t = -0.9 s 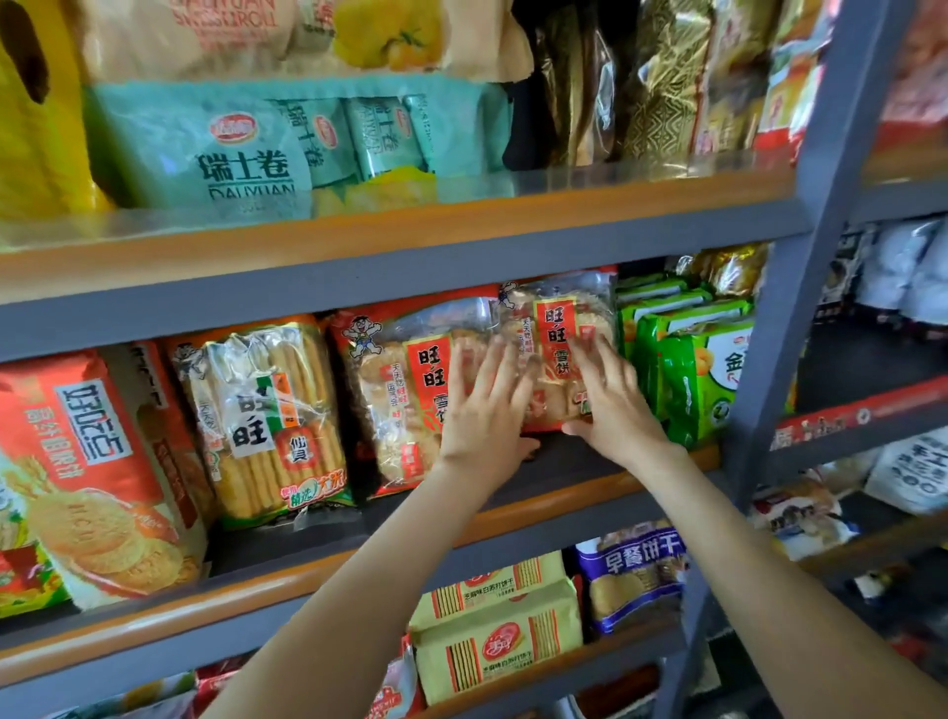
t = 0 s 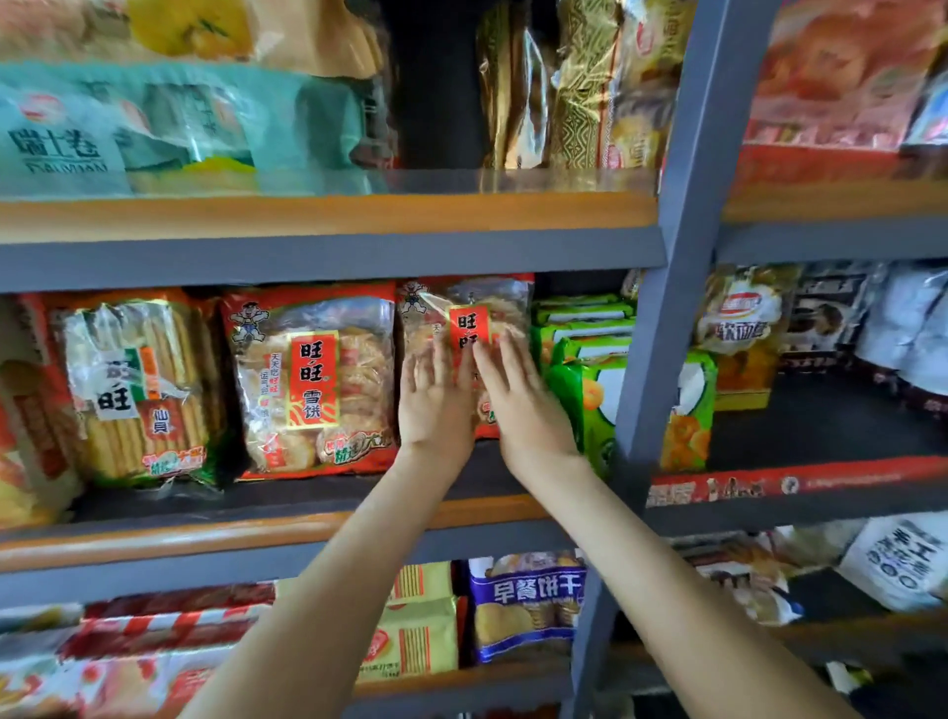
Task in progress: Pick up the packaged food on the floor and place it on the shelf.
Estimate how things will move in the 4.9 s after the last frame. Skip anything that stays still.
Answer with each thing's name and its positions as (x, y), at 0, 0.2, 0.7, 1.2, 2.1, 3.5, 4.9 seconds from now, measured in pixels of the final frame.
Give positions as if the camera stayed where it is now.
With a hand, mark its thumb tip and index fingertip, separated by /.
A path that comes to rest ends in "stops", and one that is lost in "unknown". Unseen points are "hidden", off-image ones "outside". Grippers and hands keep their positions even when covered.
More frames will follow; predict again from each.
left hand: (465, 398)/(466, 332) (489, 421)/(476, 349) (571, 465)/(561, 453) (725, 471)/(712, 397) (710, 428)/(698, 346) (903, 405)/(869, 330) (915, 393)/(865, 322)
right hand: (520, 414)/(484, 331) (529, 435)/(494, 353) (594, 496)/(557, 435) (753, 450)/(755, 399) (727, 415)/(739, 335) (910, 385)/(908, 338) outside

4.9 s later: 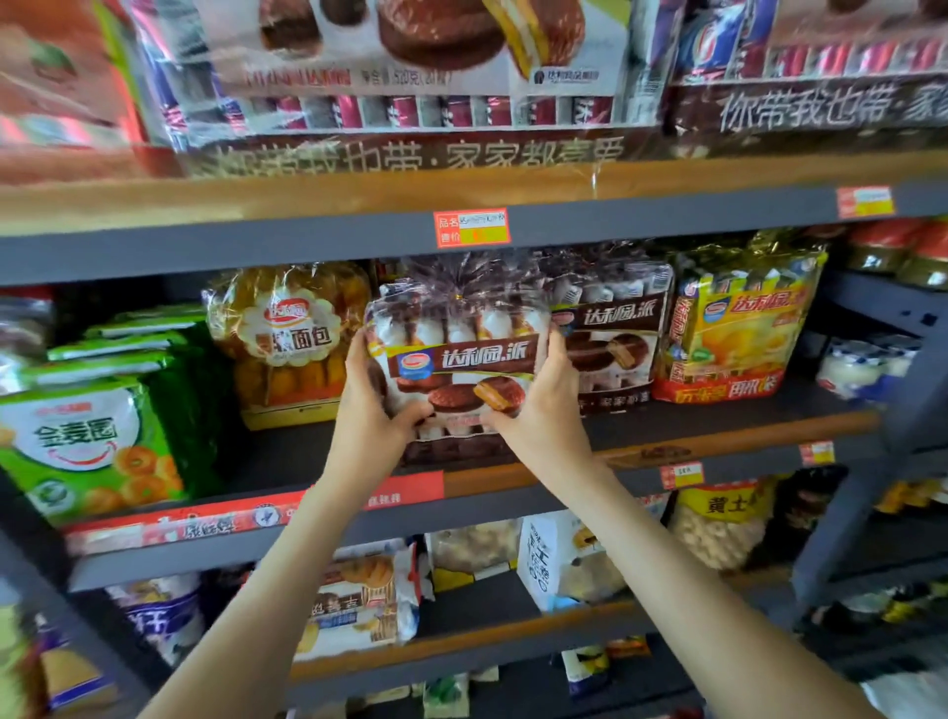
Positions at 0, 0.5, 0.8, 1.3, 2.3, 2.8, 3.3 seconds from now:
brown and white chocolate pie multipack: (459, 371) (440, 351) (439, 348) (440, 338) (437, 345) stops
left hand: (426, 404)/(363, 329) (407, 381)/(348, 307) (427, 408)/(406, 319) (461, 404)/(438, 302) (559, 389)/(558, 303) (598, 394)/(639, 304) (600, 386)/(631, 297)
right hand: (477, 408)/(550, 325) (500, 403)/(502, 311) (530, 385)/(508, 300) (542, 375)/(599, 288) (585, 385)/(638, 302) (694, 383)/(752, 289) (696, 389)/(735, 292)

